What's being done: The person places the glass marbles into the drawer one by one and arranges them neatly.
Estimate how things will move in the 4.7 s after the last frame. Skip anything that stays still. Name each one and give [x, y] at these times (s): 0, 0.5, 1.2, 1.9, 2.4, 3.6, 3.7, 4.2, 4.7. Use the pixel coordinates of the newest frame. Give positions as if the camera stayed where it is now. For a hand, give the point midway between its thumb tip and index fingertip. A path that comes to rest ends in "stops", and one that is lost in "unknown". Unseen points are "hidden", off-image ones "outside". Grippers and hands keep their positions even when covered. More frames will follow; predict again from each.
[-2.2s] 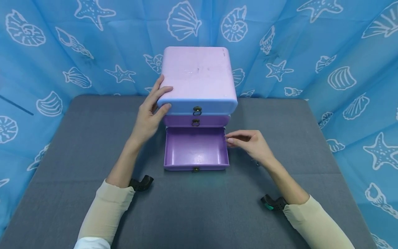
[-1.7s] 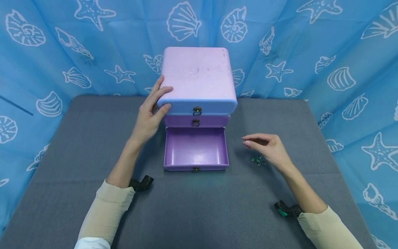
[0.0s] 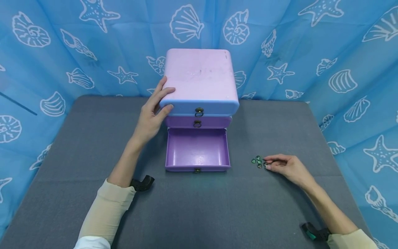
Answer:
green glass marble: [266, 164] [264, 163] [267, 152] [253, 144] [235, 142] [201, 138] [200, 138] [192, 139] [189, 141]
right hand: [270, 163] [267, 162] [272, 152] [258, 145] [240, 142] [207, 139] [205, 139] [196, 140] [194, 142]

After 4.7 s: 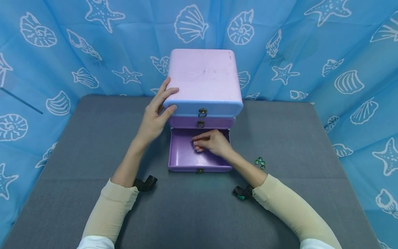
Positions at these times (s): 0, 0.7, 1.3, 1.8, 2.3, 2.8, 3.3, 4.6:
green glass marble: [193, 142] [193, 145] [192, 148] [182, 164] stops
right hand: [197, 142] [197, 145] [198, 145] [198, 143] [207, 143] [225, 141] [242, 141] [269, 161]

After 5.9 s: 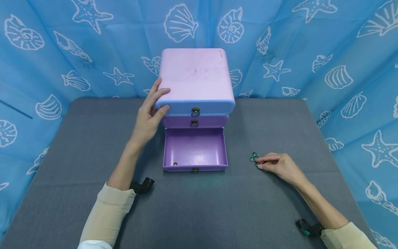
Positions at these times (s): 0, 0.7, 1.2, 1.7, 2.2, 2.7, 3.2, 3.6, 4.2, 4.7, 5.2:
green glass marble: [257, 164] [258, 160] [255, 154] [247, 149] [236, 145] [222, 143] [210, 140] [200, 140] [189, 140] [188, 140] [187, 145]
right hand: [261, 164] [263, 160] [261, 153] [253, 149] [240, 145] [227, 144] [214, 142] [204, 143] [194, 142] [192, 142] [192, 146]

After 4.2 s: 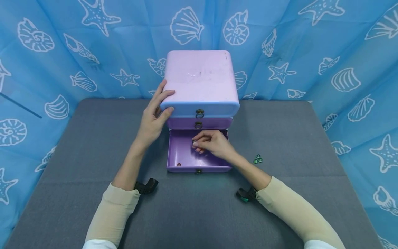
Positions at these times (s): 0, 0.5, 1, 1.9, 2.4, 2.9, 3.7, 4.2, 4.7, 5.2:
green glass marble: [193, 142] [192, 141] [191, 146] [185, 165] stops
right hand: [198, 143] [196, 143] [196, 147] [195, 145] [202, 141] [218, 141] [251, 142] [262, 149] [266, 156] [265, 159]

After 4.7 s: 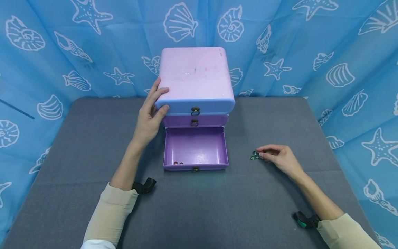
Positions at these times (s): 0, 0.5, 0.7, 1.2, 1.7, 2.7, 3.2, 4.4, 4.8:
green glass marble: [257, 157] [257, 156] [256, 156] [255, 154] [255, 148] [233, 143] [223, 140] [192, 139] [187, 140]
right hand: [262, 152] [261, 155] [260, 156] [260, 154] [260, 147] [239, 142] [228, 139] [197, 139] [192, 141]

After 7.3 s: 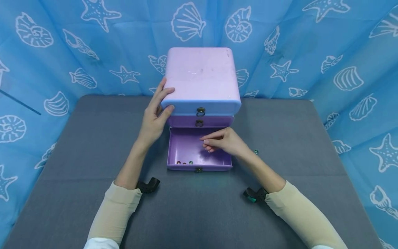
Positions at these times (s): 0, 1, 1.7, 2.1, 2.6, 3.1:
right hand: [208, 141] [251, 139] [262, 147] [262, 150] [259, 152] [259, 147]

